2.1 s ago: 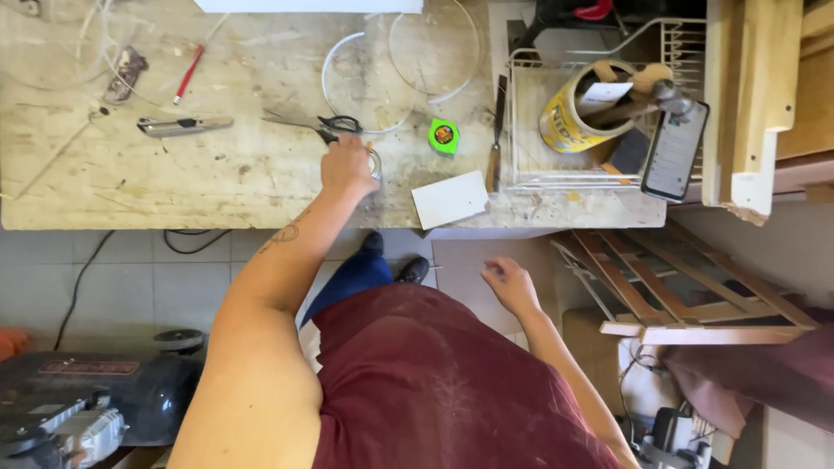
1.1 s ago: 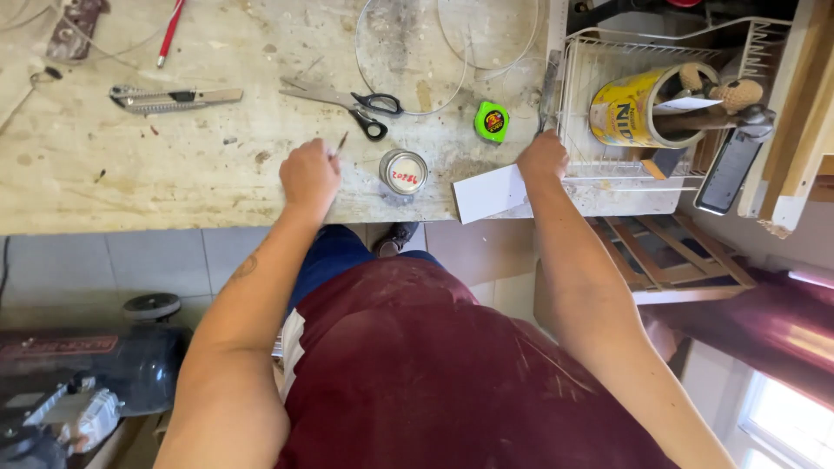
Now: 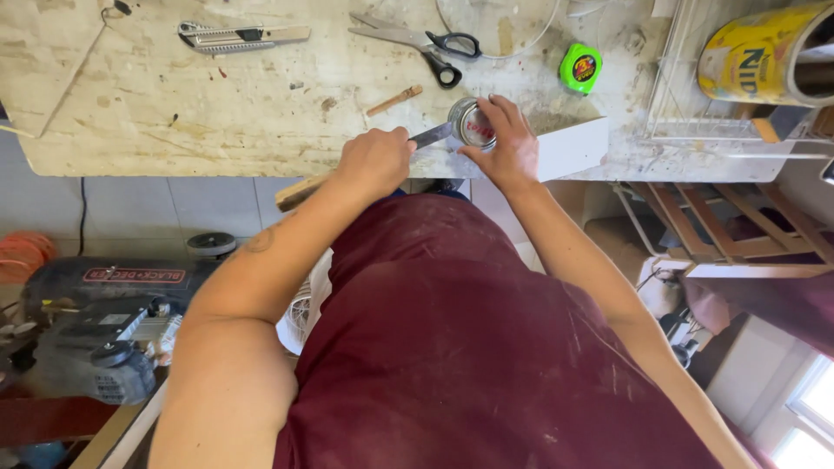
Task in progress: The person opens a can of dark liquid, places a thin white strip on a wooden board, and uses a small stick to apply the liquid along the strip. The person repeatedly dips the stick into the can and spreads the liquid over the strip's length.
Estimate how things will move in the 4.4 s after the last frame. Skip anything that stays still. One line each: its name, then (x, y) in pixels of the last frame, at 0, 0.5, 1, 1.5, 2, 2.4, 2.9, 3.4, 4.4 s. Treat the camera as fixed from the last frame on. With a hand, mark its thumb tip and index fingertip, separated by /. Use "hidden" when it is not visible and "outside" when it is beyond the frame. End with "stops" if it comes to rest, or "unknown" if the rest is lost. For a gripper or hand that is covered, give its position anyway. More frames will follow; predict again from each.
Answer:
wooden-handled chisel: (371, 163) (373, 156) (385, 154) (384, 144) (429, 123) (424, 135) (349, 11) (297, 54) (308, 21)
round metal lid with red writing: (477, 126) (477, 126) (481, 124) (482, 122) (480, 122) (481, 124) (480, 124) (476, 121) (495, 135)
left hand: (408, 142)/(398, 151) (423, 133)/(409, 142) (424, 147)/(423, 146) (430, 130)/(418, 134) (407, 133)/(405, 139) (420, 143)/(418, 146) (349, 11)/(348, 21) outside (458, 157)/(476, 105)
right hand: (463, 154)/(479, 102) (457, 155)/(480, 104) (450, 148)/(485, 102) (453, 149)/(486, 100) (454, 151)/(487, 100) (456, 150)/(488, 99) (464, 150)/(483, 106) (457, 136)/(469, 102) (461, 150)/(492, 126)

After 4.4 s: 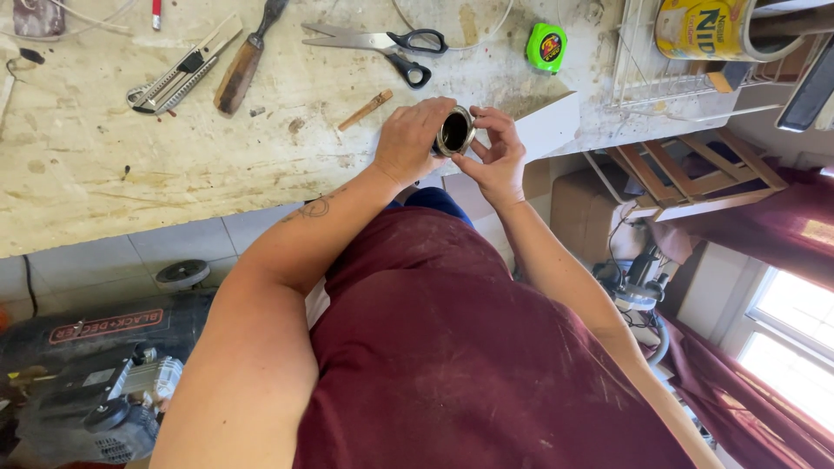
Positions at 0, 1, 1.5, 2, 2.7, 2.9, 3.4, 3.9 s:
small metal can: (451, 132) (437, 123) stops
round metal lid with red writing: (480, 133) (523, 110) (474, 107) stops
thin white strip: (456, 47) (456, 47) (451, 13) (481, 2) outside outside outside outside
thin white strip: outside outside outside outside outside outside outside (499, 8)
left hand: (440, 155)/(453, 103) (445, 133)/(438, 95) (489, 57)/(477, 42) (472, 8)/outside outside outside/(508, 4) (459, 39)/(463, 47) (467, 67)/(462, 74)
right hand: (448, 153)/(475, 125) (520, 111)/(543, 95) (505, 68)/(510, 52) outside outside outside outside outside

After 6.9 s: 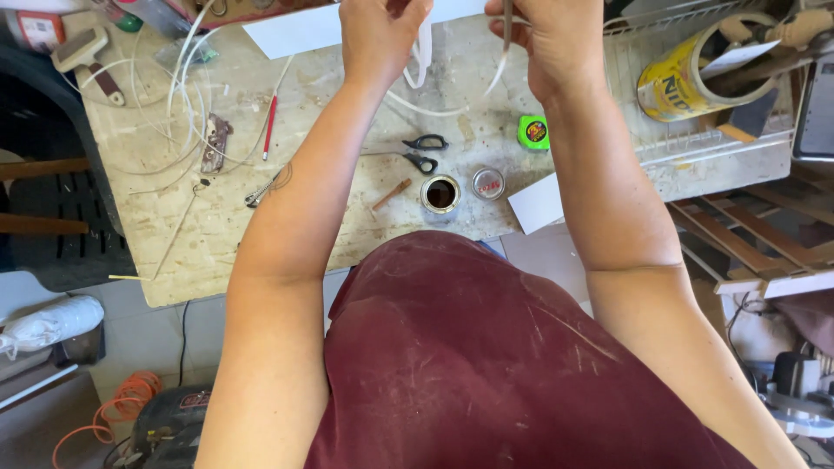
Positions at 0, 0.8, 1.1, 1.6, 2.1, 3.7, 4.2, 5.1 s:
thin white strip: (425, 52) (370, 26) (394, 46) (438, 46) (400, 101) (247, 342) (305, 380) (343, 269)
thin white strip: (485, 94) (477, 140) stops
thin brown wooden board: hidden hidden hidden hidden hidden hidden (381, 250) (369, 228)
left hand: outside/(416, 14) outside (285, 24)/(271, 36) (308, 32)/(296, 39) (227, 119)/(217, 130) (176, 362)/(173, 358) (233, 416)/(232, 408) (250, 268)/(245, 263)
right hand: outside (426, 73)/(424, 70) (498, 62)/(501, 65) (573, 58)/(577, 54) (534, 94)/(537, 86) unknown

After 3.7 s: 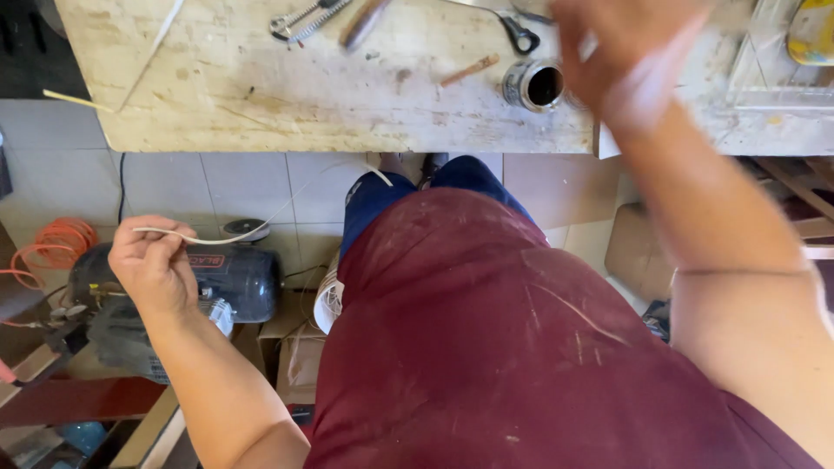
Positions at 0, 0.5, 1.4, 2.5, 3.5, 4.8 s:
small wooden stick: (468, 70) (468, 70) (468, 70) (476, 72) (453, 99) outside
thin white strip: (267, 224) (343, 281) (410, 159) (494, 130) (466, 130) (481, 134)
thin brown wooden board: hidden (430, 129) (445, 116) stops
left hand: (175, 235)/(172, 230) (262, 311)/(263, 303) (287, 131)/(283, 123) (452, 69)/(457, 65) (425, 112)/(440, 95) outside

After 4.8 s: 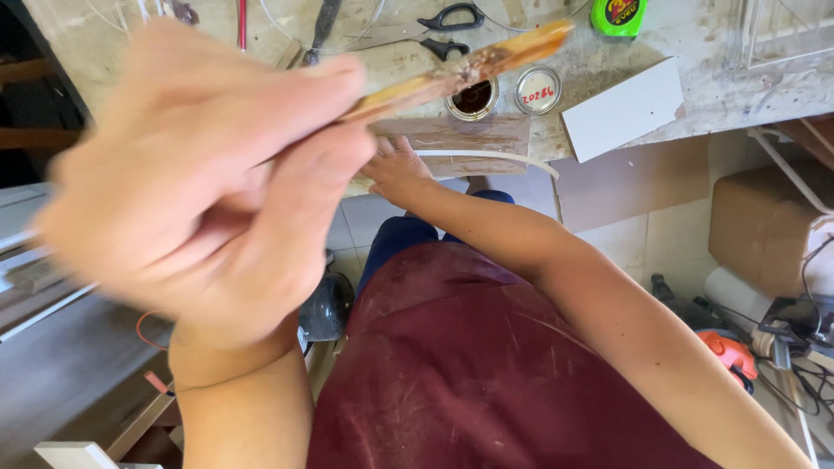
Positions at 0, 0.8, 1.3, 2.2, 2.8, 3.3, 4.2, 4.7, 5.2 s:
small wooden stick: (437, 81) (252, 187) (263, 184) (253, 175) (282, 172) (304, 173) (278, 173) (265, 172) (290, 171)
thin white strip: (456, 152) (427, 152) (412, 155) (402, 156) (396, 156) (403, 151) (414, 152) stops
left hand: (363, 116)/(350, 85) (263, 190)/(262, 184) (285, 188)/(285, 181) (280, 186)/(278, 176) (304, 183)/(304, 179) (321, 178)/(328, 183) (298, 179)/(308, 190) (291, 185)/(297, 183) (292, 189)/(300, 191)
right hand: (372, 189)/(354, 156) (374, 190)/(344, 149) (380, 189)/(336, 150) (384, 189)/(338, 151) (388, 190)/(333, 152) (407, 200)/(370, 165) (411, 207)/(379, 166) stops

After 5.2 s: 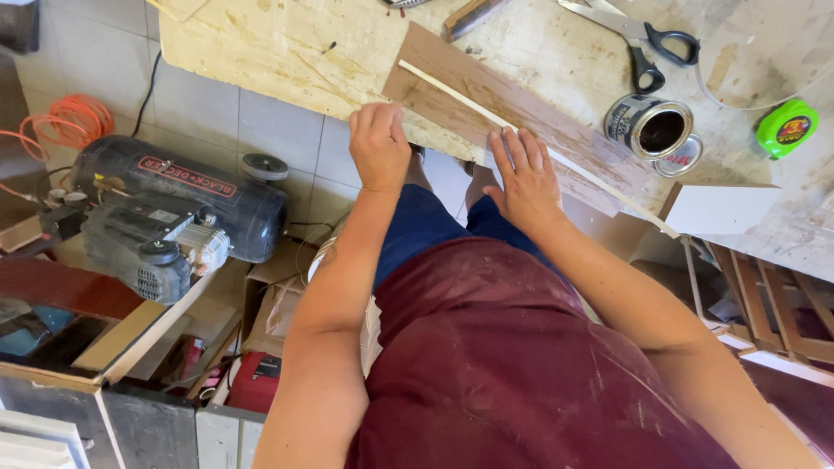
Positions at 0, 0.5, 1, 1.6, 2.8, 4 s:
small wooden stick: (424, 95) (453, 111) (472, 121) (410, 82) (648, 144) hidden
left hand: (395, 109)/(402, 117) (444, 127)/(447, 134) (457, 134)/(462, 135) (401, 104)/(404, 102) (623, 149)/(619, 151) outside
right hand: (487, 190)/(494, 135) (491, 193)/(494, 136) (493, 195)/(494, 138) (495, 196)/(493, 140) (553, 217)/(565, 181) (567, 229)/(577, 192)

